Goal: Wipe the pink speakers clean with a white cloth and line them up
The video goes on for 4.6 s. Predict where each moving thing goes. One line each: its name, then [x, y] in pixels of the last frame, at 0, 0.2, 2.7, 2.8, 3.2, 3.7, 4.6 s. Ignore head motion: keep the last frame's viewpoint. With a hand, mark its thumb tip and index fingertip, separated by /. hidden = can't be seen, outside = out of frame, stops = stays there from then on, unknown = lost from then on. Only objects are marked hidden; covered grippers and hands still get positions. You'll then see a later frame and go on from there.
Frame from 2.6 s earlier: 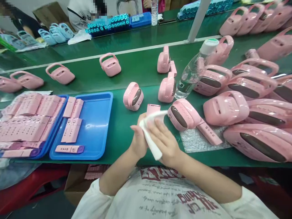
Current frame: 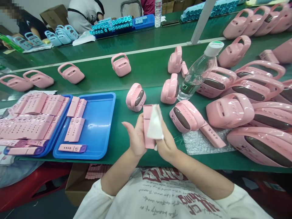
white cloth: [156, 124] [157, 120] hidden hidden hidden [154, 123] [168, 102]
pink speaker with handle: [121, 65] [121, 65] [121, 65] [121, 65] [122, 60] [120, 61] [149, 121]
pink toy microphone: [149, 126] [143, 121] [136, 66] [136, 65] [139, 69] stops
left hand: [122, 119]/[153, 114] [134, 129]/[143, 110] [140, 69]/[136, 67] [139, 68]/[136, 65] [127, 65]/[116, 55] [125, 63]/[114, 62] [148, 136]/[143, 110]
right hand: [155, 133]/[150, 112] [150, 126]/[141, 131] unknown

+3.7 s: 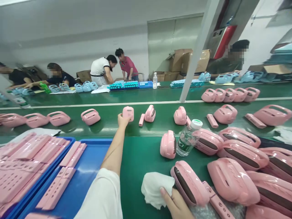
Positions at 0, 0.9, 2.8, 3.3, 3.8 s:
white cloth: [156, 188] [170, 168] [168, 172] [167, 172] [165, 171]
pink speaker with handle: [128, 114] [152, 188] [142, 177] stops
left hand: [132, 115]/[123, 113] [150, 215]/[145, 169] [145, 196]/[138, 168] [147, 194]/[139, 168] [148, 201]/[137, 170]
right hand: [160, 188]/[155, 185] [166, 170]/[157, 162] [168, 177]/[162, 165] unknown

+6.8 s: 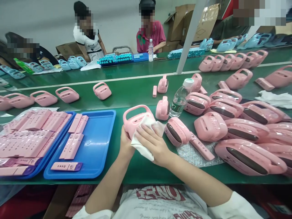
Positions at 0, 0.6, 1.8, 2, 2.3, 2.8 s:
white cloth: [146, 137] [183, 111] [178, 126] [177, 129] [166, 127] [150, 133]
pink speaker with handle: hidden [141, 124] [138, 113] stops
pink toy microphone: [74, 146] [74, 146] [76, 143] [83, 143] [118, 140] [144, 154]
right hand: [145, 144]/[138, 129] [186, 103]/[182, 99] unknown

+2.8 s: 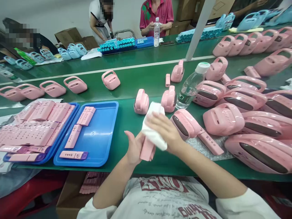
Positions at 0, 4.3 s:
pink speaker with handle: [111, 80] [140, 113]
pink toy microphone: [148, 146] [151, 76]
left hand: [126, 128]/[158, 128] [135, 104]/[139, 108]

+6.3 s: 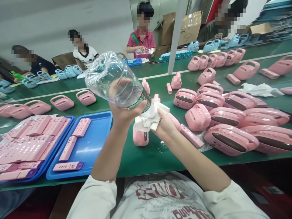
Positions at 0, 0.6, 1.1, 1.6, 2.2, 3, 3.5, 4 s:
white cloth: [151, 118] [150, 119] [148, 116] [169, 79] [167, 117] [173, 138] [144, 144] [149, 133]
clear plastic bottle with green label: [119, 84] [111, 88] [117, 89] [129, 89] [136, 103] stops
left hand: [147, 106]/[124, 78] [139, 102]/[123, 84] [139, 102]/[128, 87] [134, 105]/[119, 83] [145, 113]/[137, 105] [146, 153]/[137, 134] unknown
right hand: [156, 109]/[149, 105] [156, 108]/[148, 105] [152, 107]/[147, 106] [162, 76]/[159, 84] [169, 109]/[163, 111] [164, 147]/[164, 133] [147, 154]/[139, 140] [149, 149]/[142, 136]

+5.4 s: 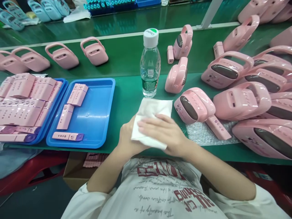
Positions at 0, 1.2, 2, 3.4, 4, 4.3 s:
white cloth: [151, 122] [152, 128] [174, 115] [159, 130] [170, 126] [190, 118]
pink speaker with handle: hidden [141, 122] [122, 104] [129, 99] stops
pink toy microphone with purple tip: [68, 136] [68, 136] [68, 136] [151, 151] [154, 143] [154, 138]
left hand: [160, 139]/[151, 116] [135, 120]/[150, 121] [136, 115]/[119, 104] [141, 121]/[169, 128] [137, 115]/[168, 128] [158, 119]/[161, 134]
right hand: [153, 137]/[137, 128] [159, 141]/[147, 133] [179, 113]/[176, 108] [162, 138]/[154, 124] [173, 136]/[163, 125] [203, 110]/[192, 106]

